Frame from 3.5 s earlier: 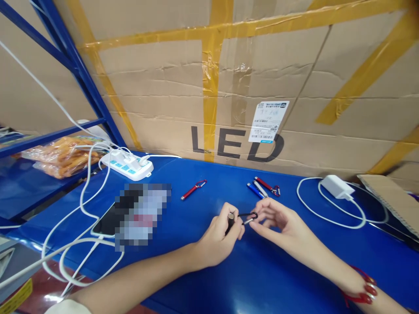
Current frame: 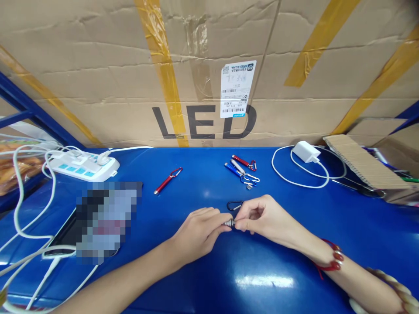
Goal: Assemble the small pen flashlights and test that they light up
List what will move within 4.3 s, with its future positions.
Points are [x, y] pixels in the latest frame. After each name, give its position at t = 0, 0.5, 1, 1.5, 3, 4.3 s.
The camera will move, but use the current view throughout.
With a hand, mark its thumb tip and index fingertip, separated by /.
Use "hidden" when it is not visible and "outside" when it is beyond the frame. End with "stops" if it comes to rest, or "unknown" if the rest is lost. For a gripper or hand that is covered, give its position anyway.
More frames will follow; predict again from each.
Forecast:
left hand: [229, 224]/[230, 228] [224, 217]/[233, 215] [226, 223]/[229, 228] [228, 222]/[236, 217] [225, 218]/[234, 219] [225, 221]/[238, 210]
right hand: [229, 226]/[235, 226] [229, 218]/[232, 211] [235, 223]/[235, 231] [226, 225]/[239, 231] [227, 216]/[240, 228] [230, 221]/[243, 230]

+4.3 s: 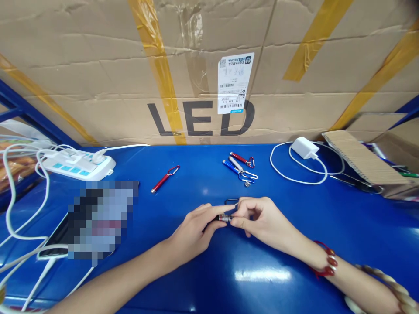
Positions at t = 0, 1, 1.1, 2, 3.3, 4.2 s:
black pen flashlight body: [219, 218] [217, 221] [217, 222] [214, 223] [218, 222] [212, 208]
left hand: [223, 219]/[236, 208] [226, 219]/[232, 228] [226, 222]/[231, 230] [226, 221]/[235, 218] [223, 222]/[229, 223] [218, 208]/[225, 208]
right hand: [227, 219]/[240, 228] [245, 216]/[237, 221] [245, 216]/[240, 224] [224, 219]/[239, 230] [227, 221]/[237, 229] [239, 207]/[234, 206]

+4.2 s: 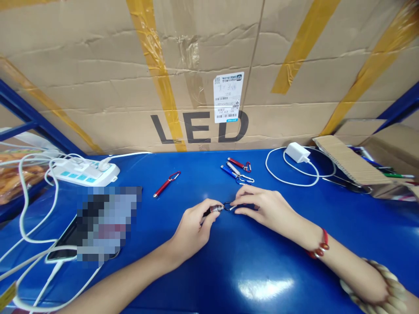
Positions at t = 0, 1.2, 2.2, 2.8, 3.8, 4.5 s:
black pen flashlight body: [211, 210] [218, 218] [213, 209] [212, 212] [209, 212] [209, 214]
black carabiner with end cap: [229, 207] [229, 206] [227, 202] [225, 211] stops
left hand: [217, 210]/[223, 209] [222, 219]/[230, 217] [217, 208]/[224, 209] stops
right hand: [237, 209]/[232, 208] [226, 219]/[231, 220] [234, 203]/[220, 191] [228, 216]/[213, 201] [226, 218]/[221, 209] [230, 215]/[223, 209]

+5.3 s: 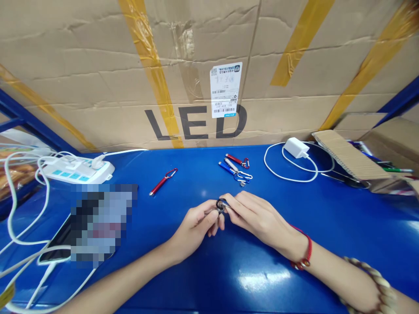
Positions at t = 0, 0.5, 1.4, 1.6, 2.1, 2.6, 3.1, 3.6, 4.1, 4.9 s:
black pen flashlight body: [217, 210] [215, 208] [211, 211] [210, 213] [205, 209] [206, 209] [208, 208] [207, 208] [207, 206] [206, 210]
black carabiner with end cap: [223, 204] [225, 206] [225, 208] [227, 213] [222, 228] [233, 207] [243, 212] [244, 209] [231, 201] [234, 207]
left hand: [222, 207]/[224, 218] [216, 205]/[222, 214] [218, 208]/[222, 218] [217, 209]/[221, 220] [214, 203]/[221, 201] [213, 205]/[223, 205] [213, 206]/[222, 207] [212, 205]/[222, 207] [211, 204]/[220, 205] [215, 205]/[222, 204]
right hand: [226, 212]/[221, 200] [227, 212]/[215, 193] [229, 213]/[216, 201] [227, 217]/[209, 200] [231, 236]/[224, 222] [229, 210]/[240, 213] [226, 203]/[228, 199] [229, 198]/[228, 193] [227, 198]/[222, 188] [229, 202]/[228, 197]

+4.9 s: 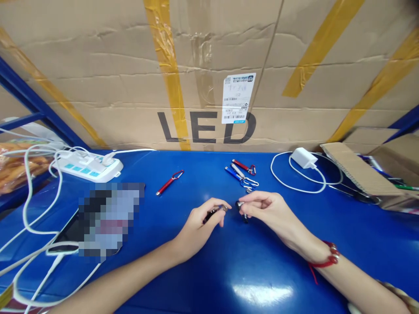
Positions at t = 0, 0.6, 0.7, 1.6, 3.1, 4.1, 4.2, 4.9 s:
black pen flashlight body: [213, 213] [220, 219] [221, 220] [219, 216] [224, 223] [233, 230] [233, 230] [234, 218]
black carabiner with end cap: [243, 212] [237, 228] [236, 228] [233, 228] [232, 228] hidden hidden hidden
left hand: [223, 209]/[230, 209] [229, 221]/[229, 223] [229, 223]/[230, 226] [225, 216]/[232, 217] [227, 221]/[236, 223] [224, 250]/[234, 230] [225, 256]/[232, 227] [209, 206]/[209, 189]
right hand: [238, 207]/[237, 202] [235, 221]/[236, 220] [234, 222]/[237, 220] [232, 217]/[230, 209] [237, 205]/[223, 198] [219, 227]/[228, 248] [217, 228]/[232, 248] [226, 217]/[236, 234]

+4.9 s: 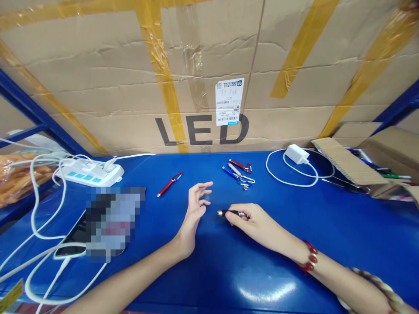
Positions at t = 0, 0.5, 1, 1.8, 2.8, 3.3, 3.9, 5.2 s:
black pen flashlight body: [231, 213] [232, 213] [232, 211] [236, 211] [219, 196] [222, 201] [228, 207] [224, 219]
black carabiner with end cap: hidden hidden hidden [247, 218] [246, 216] [248, 197] [243, 198] [240, 218]
left hand: [206, 202]/[207, 187] [207, 204]/[210, 189] [206, 202]/[214, 190] [231, 211]/[222, 213] [222, 200]/[225, 192] [224, 202]/[227, 201] [229, 206]/[234, 207] [224, 219]/[230, 219]
right hand: [224, 212]/[234, 228] [225, 212]/[235, 227] [227, 210]/[228, 219] [228, 219]/[223, 201] [241, 195]/[234, 191] [239, 198]/[250, 202] [242, 199]/[229, 189] [237, 218]/[239, 219]

